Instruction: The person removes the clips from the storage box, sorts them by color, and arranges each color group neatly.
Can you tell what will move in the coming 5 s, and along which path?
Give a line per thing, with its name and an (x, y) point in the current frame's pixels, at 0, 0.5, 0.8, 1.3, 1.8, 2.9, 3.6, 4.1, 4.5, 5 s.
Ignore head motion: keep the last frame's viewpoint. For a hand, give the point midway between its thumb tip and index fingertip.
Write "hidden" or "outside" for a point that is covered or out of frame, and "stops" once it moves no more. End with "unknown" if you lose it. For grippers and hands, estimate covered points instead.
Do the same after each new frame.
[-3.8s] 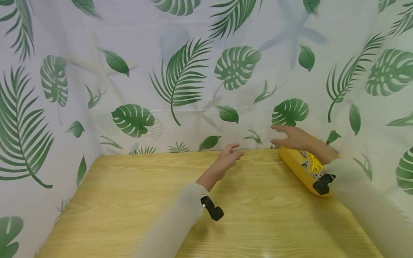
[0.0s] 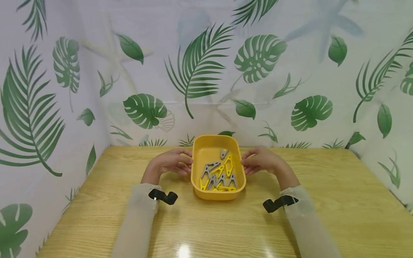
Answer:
gray clothes clip: (206, 171) (206, 171) (206, 171) (206, 171) (211, 170) (212, 170) (186, 136) (169, 145) (166, 150) (165, 156)
left hand: (200, 156) (203, 156) (202, 147) (214, 152) (213, 167) (211, 169) (187, 141) (173, 150) (171, 153) (170, 157)

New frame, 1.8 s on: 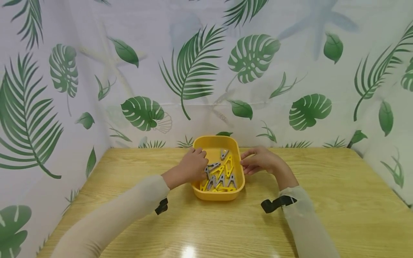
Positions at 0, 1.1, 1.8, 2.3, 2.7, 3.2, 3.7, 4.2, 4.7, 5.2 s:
gray clothes clip: (207, 171) (208, 171) (181, 137) (166, 147) (163, 152) (163, 157) stops
left hand: (210, 168) (208, 170) (184, 142) (171, 151) (169, 155) (169, 159) (169, 158) (170, 155) (191, 145) (213, 158)

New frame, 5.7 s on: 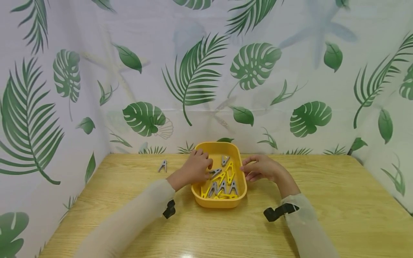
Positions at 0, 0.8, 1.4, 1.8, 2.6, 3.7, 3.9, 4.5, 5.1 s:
gray clothes clip: (216, 173) (216, 173) (216, 170) (215, 158) (164, 149) (154, 161) (154, 162) (156, 165) (158, 166)
left hand: (215, 168) (214, 169) (214, 167) (212, 158) (168, 153) (161, 162) (161, 163) stops

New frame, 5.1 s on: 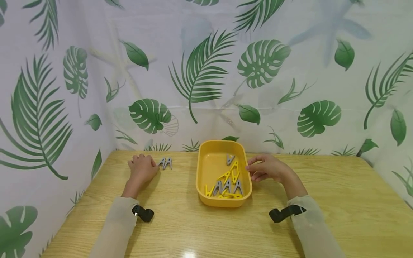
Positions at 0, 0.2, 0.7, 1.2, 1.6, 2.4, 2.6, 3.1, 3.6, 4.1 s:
gray clothes clip: (218, 188) (218, 188) (218, 188) (218, 188) (220, 187) (221, 185) (220, 180) (209, 157) (177, 150) (176, 157)
left hand: (166, 163) (169, 160) (197, 160) (221, 182) (221, 188) (221, 179) (221, 175) (209, 157) (181, 151) (181, 157)

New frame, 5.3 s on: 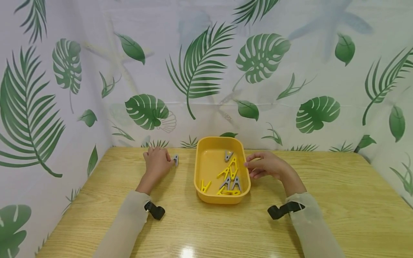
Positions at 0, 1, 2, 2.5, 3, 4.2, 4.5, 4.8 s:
gray clothes clip: (226, 183) (226, 183) (226, 183) (226, 183) (227, 183) (196, 140) (184, 143) (183, 152)
left hand: (181, 159) (189, 150) (225, 180) (225, 182) (225, 181) (197, 146) (187, 149) (186, 155)

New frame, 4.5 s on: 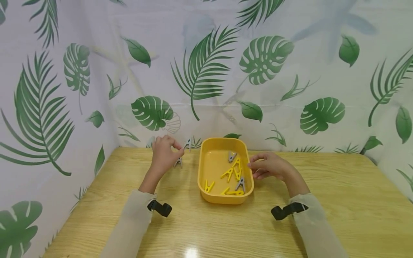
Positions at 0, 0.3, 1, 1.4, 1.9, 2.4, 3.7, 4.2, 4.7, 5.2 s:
gray clothes clip: (188, 144) (187, 153) (189, 158) (189, 160) stops
gray clothes clip: (241, 185) (241, 185) (241, 185) (241, 185) (241, 185) (241, 185) (241, 185) (242, 184) (242, 184) (229, 158)
left hand: (191, 149) (190, 156) (192, 160) (192, 161) (193, 162) (194, 158) (242, 180) (242, 183) (240, 180) (228, 161)

